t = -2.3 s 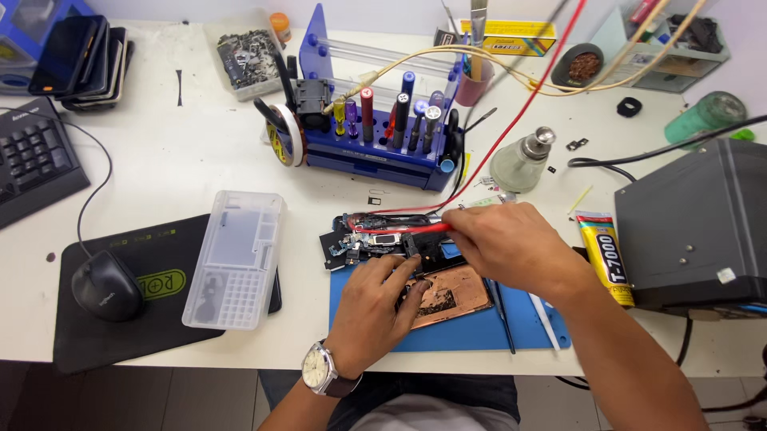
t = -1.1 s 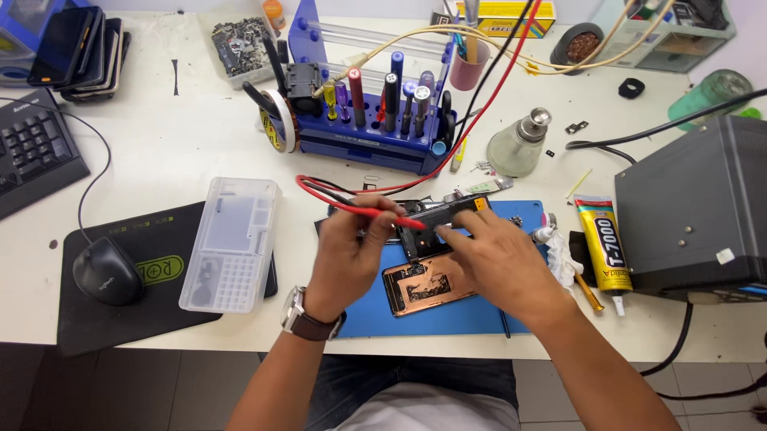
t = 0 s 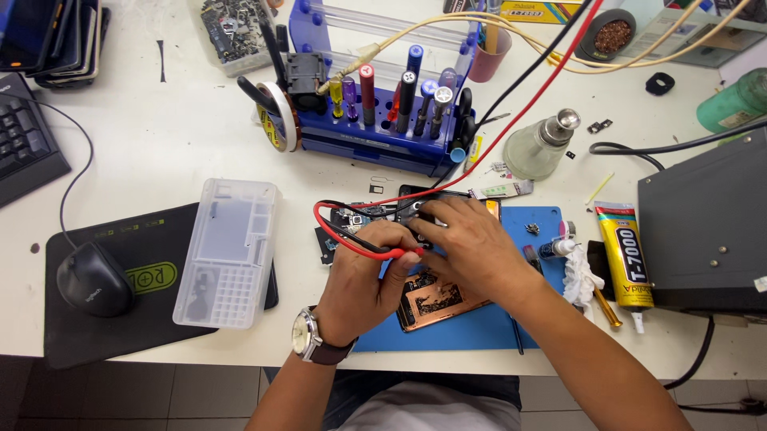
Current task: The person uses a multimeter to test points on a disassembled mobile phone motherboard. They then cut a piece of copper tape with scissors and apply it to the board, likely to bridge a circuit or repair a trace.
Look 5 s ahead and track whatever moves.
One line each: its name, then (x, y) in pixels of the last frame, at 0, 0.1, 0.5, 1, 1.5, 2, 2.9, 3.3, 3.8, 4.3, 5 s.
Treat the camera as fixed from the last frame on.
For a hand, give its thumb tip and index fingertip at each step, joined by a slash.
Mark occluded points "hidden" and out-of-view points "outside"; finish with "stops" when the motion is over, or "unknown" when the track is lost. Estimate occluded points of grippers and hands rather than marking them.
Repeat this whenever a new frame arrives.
red multimeter probe: (405, 253) (402, 250) (398, 265) (414, 252) (483, 287) (505, 307) (500, 299) (496, 291) (492, 299) (482, 294) (482, 296)
black multimeter probe: (379, 249) (375, 248) (376, 259) (402, 243) (376, 269) (360, 277) (369, 283) (375, 279) (379, 286) (383, 283) (385, 282)
left hand: (417, 254)/(413, 248) (416, 254)/(411, 246) (426, 263)/(419, 256) (428, 257)/(426, 253) (379, 265)/(392, 254) (381, 277)/(387, 273) (402, 283)/(407, 281) (411, 283)/(412, 280) (407, 281)/(411, 281) (416, 277)/(419, 278) (417, 272)/(420, 278)
right hand: (419, 253)/(409, 226) (411, 252)/(403, 223) (410, 238)/(402, 213) (431, 284)/(424, 243) (463, 298)/(466, 296) (488, 314)/(493, 311) (456, 295)/(452, 300) (456, 289)/(451, 284) (459, 291)/(454, 289) (455, 285)/(450, 283) (451, 285)/(446, 286)

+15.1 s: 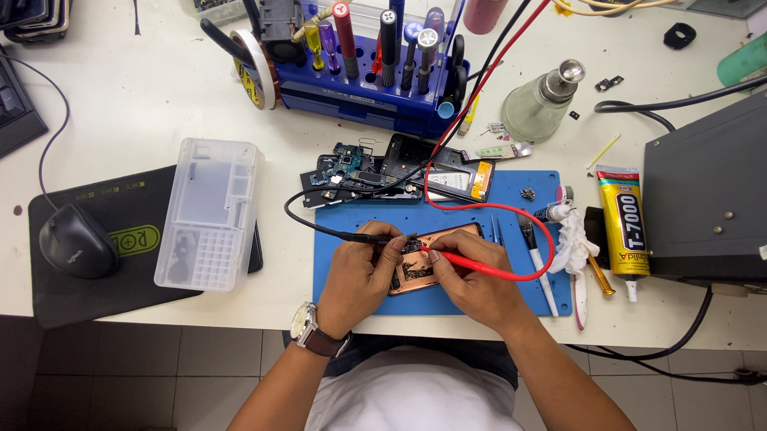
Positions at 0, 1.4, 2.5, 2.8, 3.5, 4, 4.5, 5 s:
red multimeter probe: (465, 262) (464, 258) (471, 239) stops
black multimeter probe: (367, 238) (371, 229) (378, 248) (378, 249) (377, 250) (378, 251) stops
left hand: (400, 234)/(402, 240) (405, 229)/(403, 235) (405, 244)/(407, 248) (405, 245)/(407, 249) (407, 244)/(407, 248) (408, 247)/(408, 248) stops

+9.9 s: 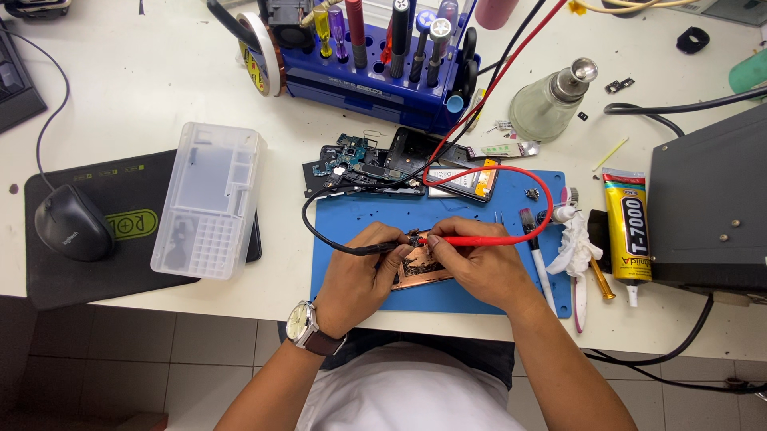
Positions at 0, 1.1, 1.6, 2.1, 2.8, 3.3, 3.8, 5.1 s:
black multimeter probe: (379, 248) (373, 245) (372, 245) (372, 245) (374, 244) (374, 244) (374, 243) (357, 244)

